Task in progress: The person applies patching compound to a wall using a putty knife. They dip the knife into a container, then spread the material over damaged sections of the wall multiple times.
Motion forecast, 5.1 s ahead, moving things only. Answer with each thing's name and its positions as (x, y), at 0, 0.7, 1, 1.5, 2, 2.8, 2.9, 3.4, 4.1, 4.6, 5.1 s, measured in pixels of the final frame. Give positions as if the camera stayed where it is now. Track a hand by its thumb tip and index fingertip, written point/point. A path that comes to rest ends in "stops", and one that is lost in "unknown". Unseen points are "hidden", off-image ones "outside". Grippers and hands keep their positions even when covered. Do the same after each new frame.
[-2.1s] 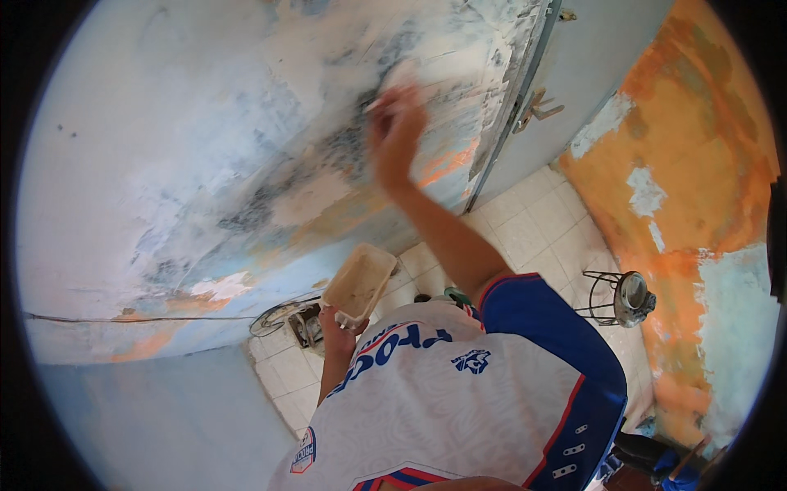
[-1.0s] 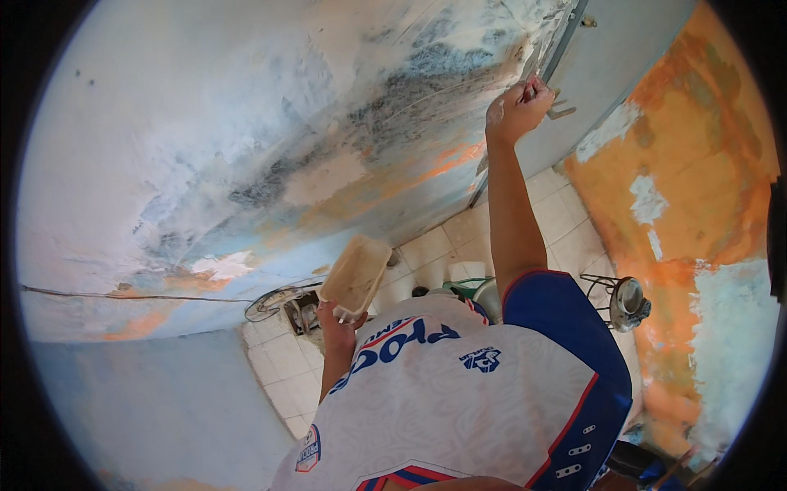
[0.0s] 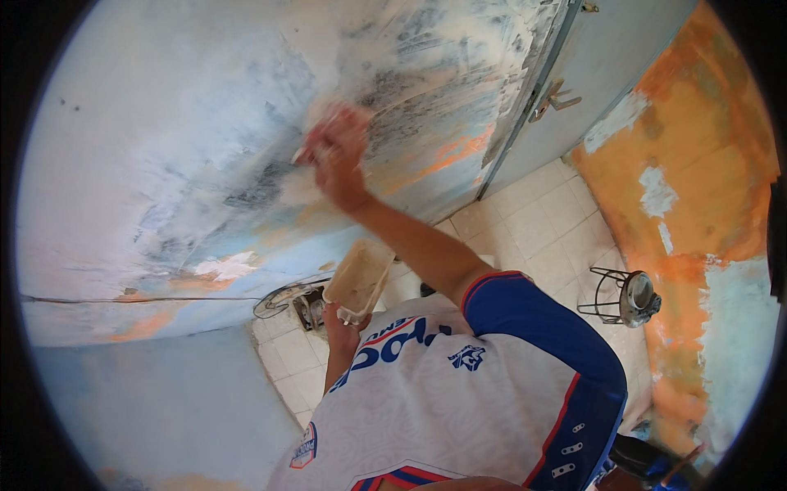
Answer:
red putty knife: (323, 126) (340, 129) (475, 91) (414, 158) (358, 151) (411, 179) (494, 124) (333, 199) (341, 209) (340, 167) (551, 82)
rectangular plastic tub of compound: (358, 279) (321, 297) (311, 308) (305, 304) (318, 292) (323, 290) (324, 292) (322, 288) (311, 296) (307, 298) (308, 302)
left hand: (335, 305)/(339, 294) (300, 319)/(304, 310) (290, 330)/(293, 323) (285, 327)/(289, 320) (296, 318)/(304, 309) (296, 317)/(308, 312) (297, 318)/(308, 312) (300, 312)/(307, 303) (292, 323)/(294, 316) (286, 325)/(293, 315) (288, 330)/(293, 323)
right hand: (326, 147)/(324, 145) (336, 160)/(334, 146) (450, 104)/(455, 101) (397, 156)/(400, 150) (364, 171)/(369, 166) (410, 183)/(412, 176) (481, 134)/(485, 134) (353, 205)/(350, 196) (350, 209)/(349, 203) (340, 195)/(337, 189) (533, 93)/(537, 97)

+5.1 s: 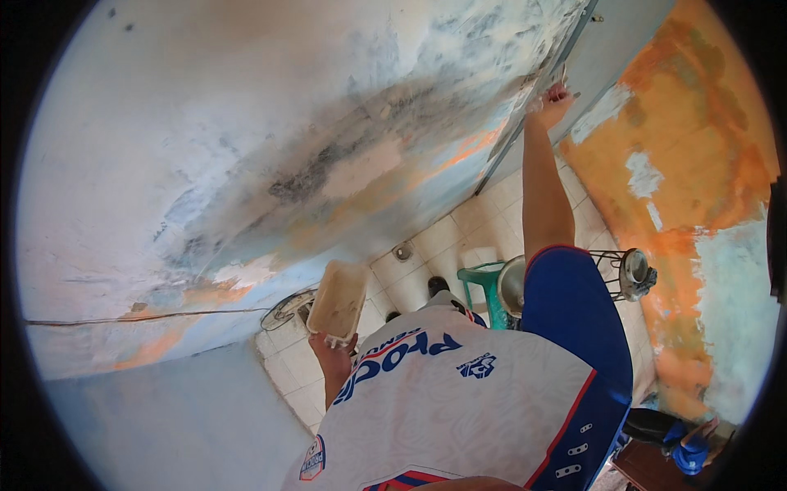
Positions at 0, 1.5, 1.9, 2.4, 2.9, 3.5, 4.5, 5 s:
red putty knife: (561, 81) (493, 68) (471, 29) outside outside (506, 30) outside (555, 88)
rectangular plastic tub of compound: (338, 301) (363, 275) (381, 261) (378, 272) (388, 260) (403, 248) (392, 254) (392, 260)
left hand: (321, 332)/(322, 326) (344, 305)/(345, 297) (360, 293)/(360, 283) (363, 305)/(360, 296) (370, 292)/(367, 284) (386, 279)/(376, 270) (374, 286)/(371, 278) (375, 294)/(369, 285)
right hand: (546, 90)/(549, 93) (508, 91)/(511, 88) (480, 68)/(476, 56) (517, 33)/(520, 15) outside (522, 53)/(521, 32) (533, 27)/(531, 4) (546, 103)/(553, 95)

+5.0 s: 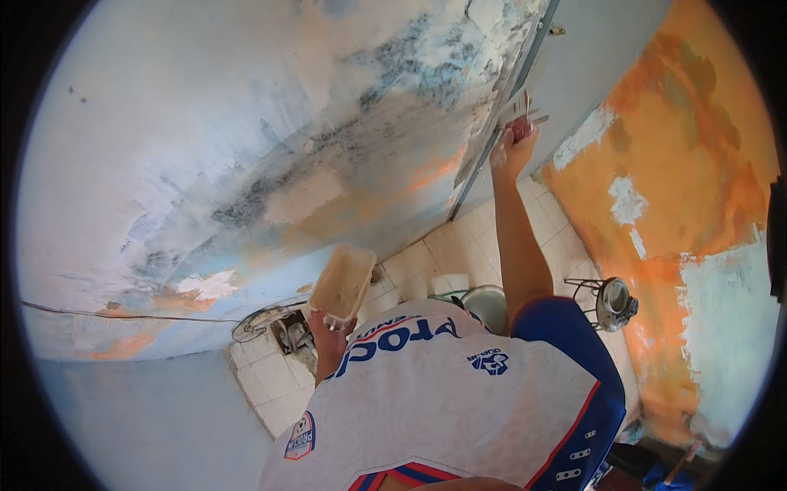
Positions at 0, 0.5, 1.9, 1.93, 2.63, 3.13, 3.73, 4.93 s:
red putty knife: (519, 113) (386, 195) (304, 325) (303, 328) (311, 267) (337, 269) (353, 314) (407, 219)
rectangular plastic tub of compound: (343, 282) (340, 291) (286, 300) (286, 301) (289, 307) (292, 304) (313, 329) (362, 257)
left hand: (322, 314)/(321, 304) (315, 318)/(316, 310) (260, 322)/(260, 309) (260, 323)/(259, 310) (264, 322)/(261, 308) (271, 319)/(265, 305) (296, 334)/(287, 321) (336, 267)/(329, 260)
right hand: (508, 129)/(516, 120) (391, 188)/(390, 182) (325, 332)/(308, 330) (326, 334)/(310, 331) (310, 258)/(288, 245) (328, 258)/(317, 248) (352, 305)/(345, 297) (423, 224)/(423, 203)

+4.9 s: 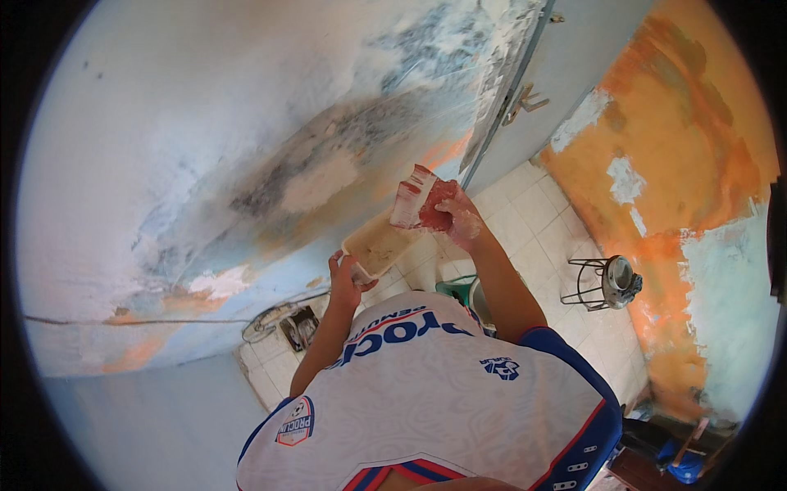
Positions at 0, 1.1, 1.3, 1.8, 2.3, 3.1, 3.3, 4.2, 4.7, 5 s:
red putty knife: (423, 201) (414, 188) (487, 143) (392, 198) (319, 205) (345, 175) (473, 146) (461, 118) (374, 226) (418, 206)
rectangular plastic tub of compound: (378, 244) (346, 294) (350, 297) (330, 323) (307, 333) (315, 320) (317, 317) (310, 337) (308, 334) (303, 333)
left hand: (353, 256)/(344, 250) (328, 317)/(322, 318) (331, 318)/(328, 316) (310, 345)/(307, 340) (286, 355)/(286, 348) (297, 345)/(291, 337) (297, 340)/(293, 332) (290, 360)/(286, 353) stops
right hand: (440, 205)/(437, 185) (410, 195)/(418, 172) (467, 157)/(475, 142) (390, 203)/(399, 184) (323, 234)/(328, 207) (353, 203)/(359, 182) (456, 150)/(471, 135) (455, 138)/(462, 124) (369, 246)/(366, 238) (426, 217)/(429, 198)

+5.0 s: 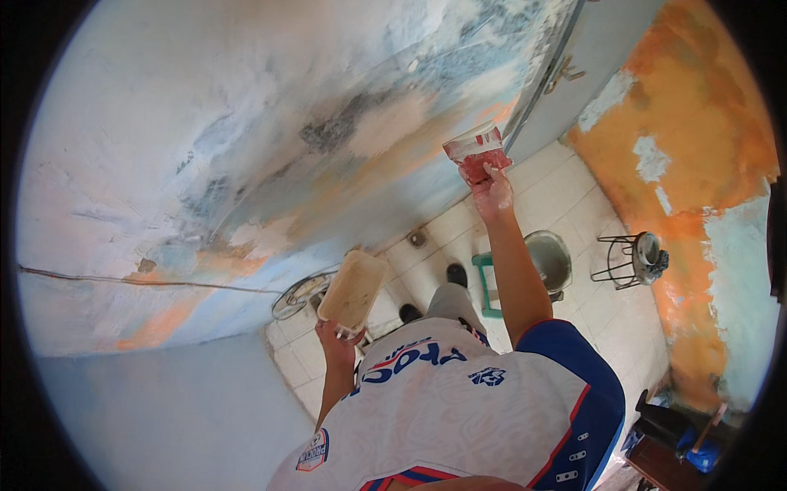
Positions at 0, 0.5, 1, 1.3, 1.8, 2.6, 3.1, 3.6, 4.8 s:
red putty knife: (477, 153) (538, 34) (490, 90) (536, 43) (523, 86) (547, 70) (366, 154) (529, 21) (492, 26)
rectangular plastic tub of compound: (352, 292) (353, 281) (355, 266) (363, 262) (369, 258) (350, 277) (338, 278) (331, 279) (342, 273)
left hand: (333, 319)/(329, 312) (335, 309)/(333, 302) (339, 293)/(342, 283) (344, 288)/(349, 280) (355, 284)/(357, 278) (330, 303)/(336, 297) (327, 304)/(321, 292) (319, 306)/(317, 294) (353, 302)/(331, 298)
right hand: (487, 163)/(487, 147) (532, 45)/(531, 40) (490, 102)/(489, 94) (518, 57)/(518, 56) (510, 97)/(514, 87) (536, 73)/(539, 70) (379, 177)/(378, 162) (509, 38)/(509, 42) (504, 43)/(497, 47)

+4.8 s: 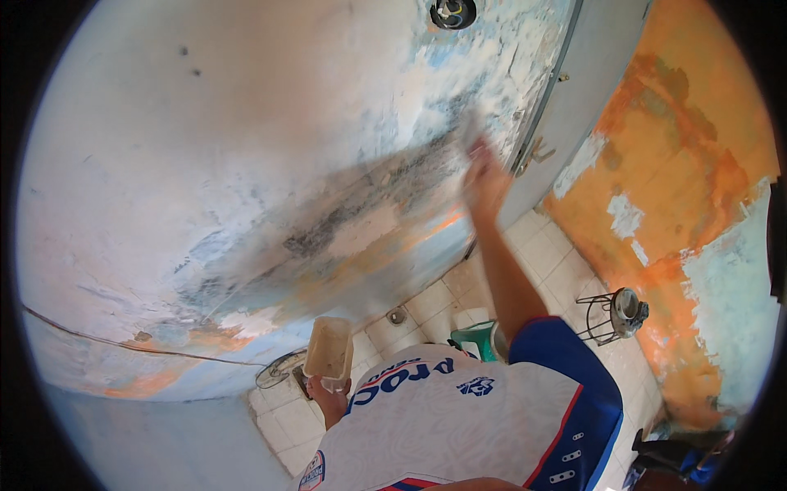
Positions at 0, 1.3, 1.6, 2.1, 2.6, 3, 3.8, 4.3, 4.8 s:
red putty knife: (475, 135) (352, 147) (594, 58) (497, 132) (448, 131) (489, 137) (385, 271) (330, 344) (332, 356)
rectangular plastic tub of compound: (328, 352) (328, 354) (338, 343) (347, 343) (363, 348) (352, 350) (336, 350) stops
left hand: (338, 379)/(317, 374) (344, 386)/(317, 373) (333, 371)/(323, 363) (363, 377)/(334, 363) (379, 382)/(352, 368) (361, 380)/(337, 370) (320, 371)/(312, 362) (313, 368)/(305, 349) (309, 371)/(302, 350)
right hand: (485, 153)/(479, 155) (387, 169)/(381, 146) (579, 62)/(581, 55) (503, 151)/(501, 145) (428, 161)/(434, 151) (486, 161)/(485, 155) (403, 283)/(396, 280) (346, 341)/(325, 338) (347, 360)/(329, 360)

